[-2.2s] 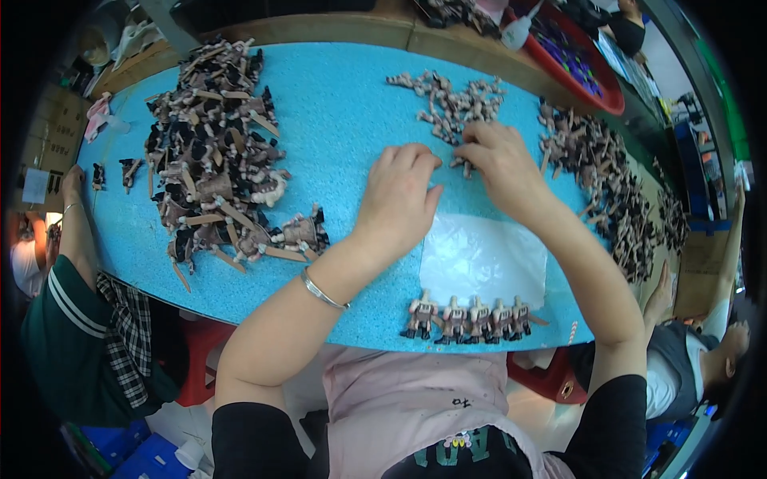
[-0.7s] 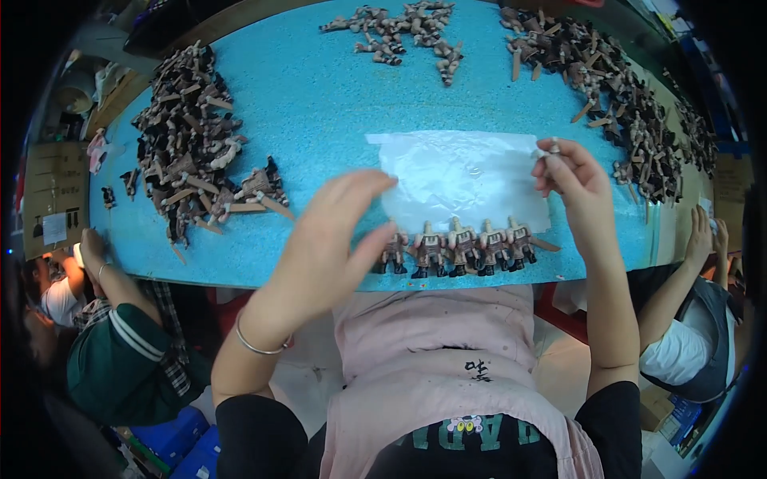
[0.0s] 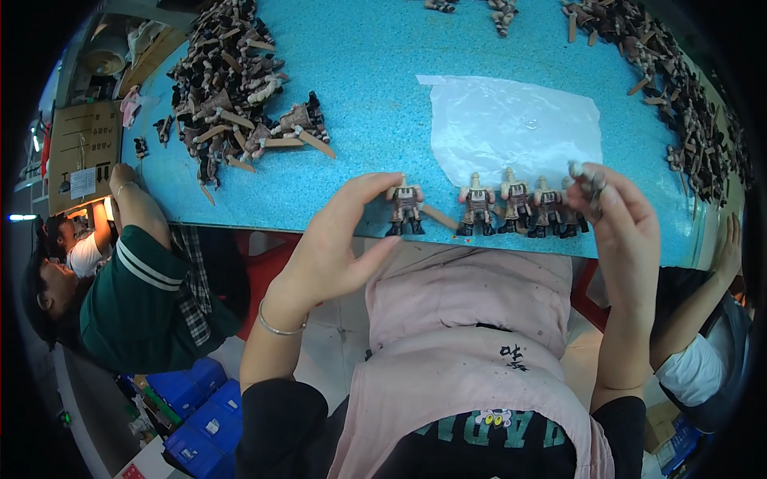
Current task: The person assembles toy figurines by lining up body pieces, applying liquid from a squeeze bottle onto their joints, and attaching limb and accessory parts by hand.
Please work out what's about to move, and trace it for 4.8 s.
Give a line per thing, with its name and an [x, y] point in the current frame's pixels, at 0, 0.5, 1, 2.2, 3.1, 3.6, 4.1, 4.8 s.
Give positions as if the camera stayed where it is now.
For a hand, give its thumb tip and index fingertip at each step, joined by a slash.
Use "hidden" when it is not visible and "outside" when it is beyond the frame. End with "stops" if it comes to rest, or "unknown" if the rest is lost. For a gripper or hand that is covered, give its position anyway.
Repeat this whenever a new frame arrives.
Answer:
headless toy figurine body: [405, 206] [436, 259] [436, 260] [437, 276] [457, 304] [466, 293] [471, 283] [297, 188]
small toy arm piece: [585, 183] [448, 276] [443, 278] [464, 263] [448, 288] [439, 311] [446, 308] hidden
left hand: [393, 242]/[401, 178] [426, 292]/[440, 220] [428, 294]/[442, 225] [411, 291]/[404, 262] [445, 315]/[447, 287] [453, 337]/[466, 280] [457, 338]/[465, 287] [318, 209]/[303, 183]
right hand: [604, 189]/[583, 170] [462, 289]/[452, 262] [452, 289]/[448, 262] [461, 298]/[452, 290] [458, 312]/[467, 309] [454, 317]/[471, 261] [463, 310]/[468, 263] [558, 71]/[550, 60]

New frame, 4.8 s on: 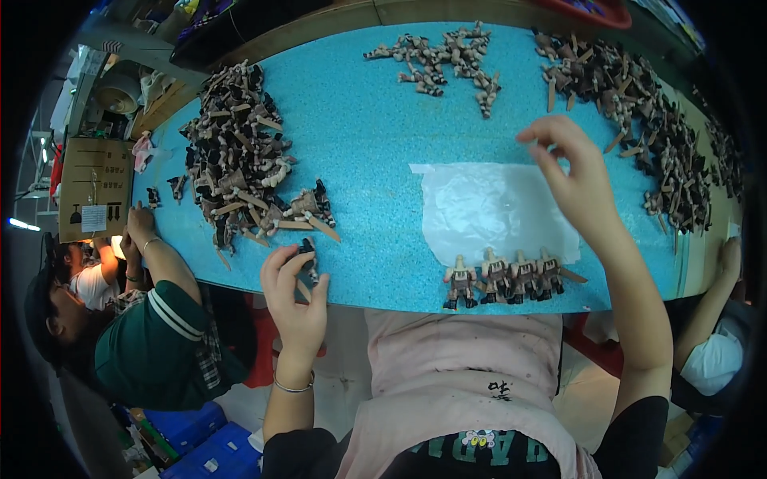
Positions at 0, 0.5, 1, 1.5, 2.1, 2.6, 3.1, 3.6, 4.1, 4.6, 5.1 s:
headless toy figurine body: [307, 263] [294, 235] [287, 232] stops
headless toy figurine body: [460, 283] [460, 283] [460, 283] [462, 286] [433, 323] [435, 324] [436, 324] [433, 323] [435, 337] [435, 353] [439, 341]
small toy arm piece: [485, 103] [508, 84] [534, 168] [549, 179] [487, 287] [442, 338] [443, 336] [455, 321] [446, 313] [439, 339] [425, 349]
left hand: [325, 280]/[311, 259] [317, 243]/[296, 225] [324, 270]/[300, 240] [450, 305]/[464, 261] [433, 342]/[421, 281] [441, 349]/[440, 295] [431, 337]/[437, 298] [419, 323]/[418, 307] [409, 342]/[407, 324] [430, 352]/[431, 337] [438, 367]/[448, 320]
right hand: [535, 148]/[528, 138] [501, 92]/[515, 65] [528, 180]/[526, 159] [544, 186]/[544, 170] [504, 287]/[491, 278] [451, 344]/[448, 324] [452, 342]/[451, 325] [451, 345]/[450, 318] [463, 334]/[453, 348] [448, 350]/[449, 359] [442, 358]/[455, 316]

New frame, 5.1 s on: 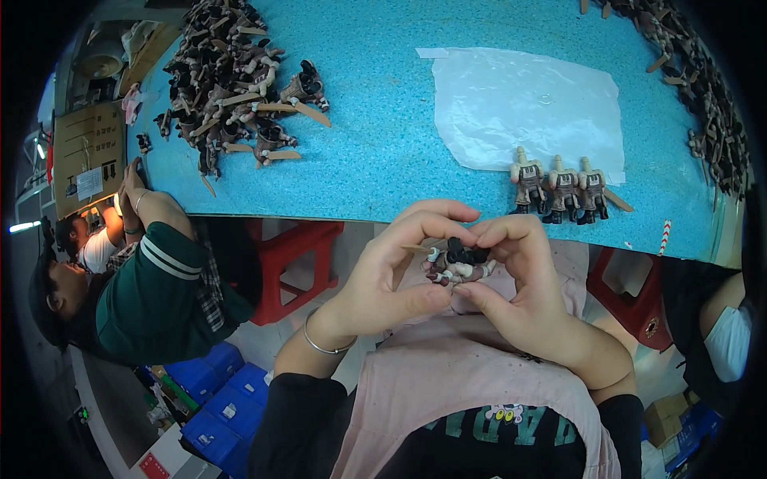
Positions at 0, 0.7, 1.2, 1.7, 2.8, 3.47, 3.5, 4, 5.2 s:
headless toy figurine body: [455, 265] [457, 254] [412, 221] [354, 199] [189, 48] hidden hidden hidden hidden
headless toy figurine body: [527, 182] [527, 182] [527, 182] [527, 182] [527, 182] [527, 182] [529, 191] [475, 173] [478, 239]
small toy arm piece: hidden hidden outside outside [637, 149] [567, 96] [566, 97] [590, 106] [488, 256]
left hand: [452, 300]/[466, 237] [456, 295]/[462, 253] [411, 252]/[419, 212] [350, 229]/[370, 179] [196, 43]/[185, 40] [510, 229]/[530, 160] [510, 228]/[528, 160] [466, 205]/[459, 141] [466, 269]/[479, 212]
right hand: [458, 288]/[476, 234] [462, 280]/[475, 211] [534, 7]/outside outside [633, 141]/[626, 112] [566, 109]/[567, 94] [564, 109]/[563, 95] [592, 109]/[576, 102] [497, 266]/[492, 238]

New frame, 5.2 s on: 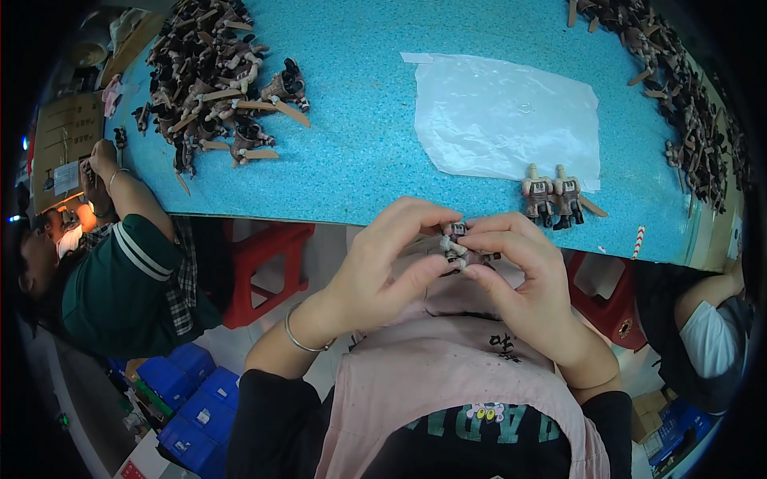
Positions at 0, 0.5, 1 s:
small toy arm piece: [465, 260] [468, 259] [486, 227]
left hand: [442, 272]/[456, 216] [441, 250]/[452, 229] [419, 260]/[418, 231]
right hand: [473, 270]/[468, 242] [471, 270]/[470, 243] [485, 257]/[469, 260]

